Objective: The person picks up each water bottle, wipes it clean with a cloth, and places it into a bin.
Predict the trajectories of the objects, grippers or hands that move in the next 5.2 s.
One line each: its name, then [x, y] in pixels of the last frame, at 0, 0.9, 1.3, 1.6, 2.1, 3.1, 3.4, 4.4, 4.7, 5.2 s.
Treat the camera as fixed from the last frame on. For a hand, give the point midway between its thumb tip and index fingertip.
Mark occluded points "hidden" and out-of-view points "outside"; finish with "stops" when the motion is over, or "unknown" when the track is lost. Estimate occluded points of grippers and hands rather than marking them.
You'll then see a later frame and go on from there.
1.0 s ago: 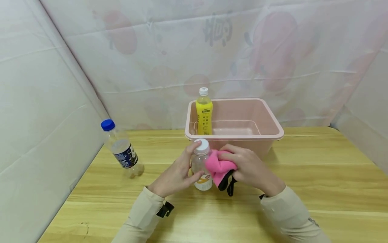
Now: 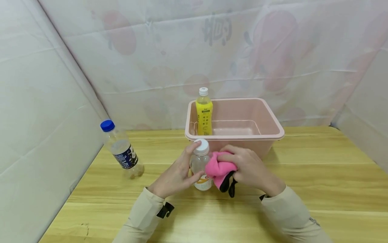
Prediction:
pink and black cleaning cloth: [221, 170] [221, 164] [226, 160] [229, 157] [222, 160] [222, 174] [219, 189] [223, 161] [223, 161] [222, 168]
right hand: [230, 165] [229, 158] [236, 154] [241, 151] [234, 154] [235, 171] [233, 184] [233, 157] [232, 157] [232, 163]

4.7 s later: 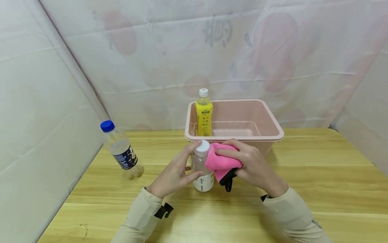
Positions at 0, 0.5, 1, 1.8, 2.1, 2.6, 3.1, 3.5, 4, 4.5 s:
pink and black cleaning cloth: [223, 162] [221, 169] [219, 189] [221, 165] [221, 162] [220, 168] [218, 189] [219, 187] [223, 161] [222, 163]
right hand: [232, 158] [232, 165] [231, 183] [230, 160] [230, 157] [231, 164] [231, 183] [231, 179] [230, 157] [231, 158]

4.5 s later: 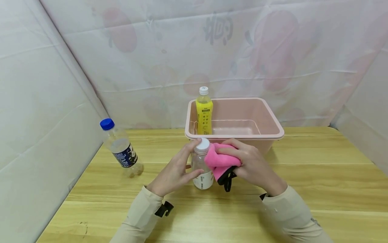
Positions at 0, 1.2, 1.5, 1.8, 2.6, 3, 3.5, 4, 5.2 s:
clear bottle with white cap and white label: [202, 165] [202, 165] [203, 165] [203, 165] [203, 165] [203, 164] [203, 165] [202, 164] [191, 168]
pink and black cleaning cloth: [222, 162] [220, 174] [223, 160] [223, 160] [220, 179] [218, 187] [221, 170] [221, 167] [246, 165]
left hand: [208, 157] [208, 156] [208, 157] [209, 157] [209, 156] [208, 156] [208, 156] [208, 156] [190, 159]
right hand: [231, 157] [231, 169] [230, 156] [231, 154] [231, 176] [231, 181] [230, 165] [229, 162] [254, 164]

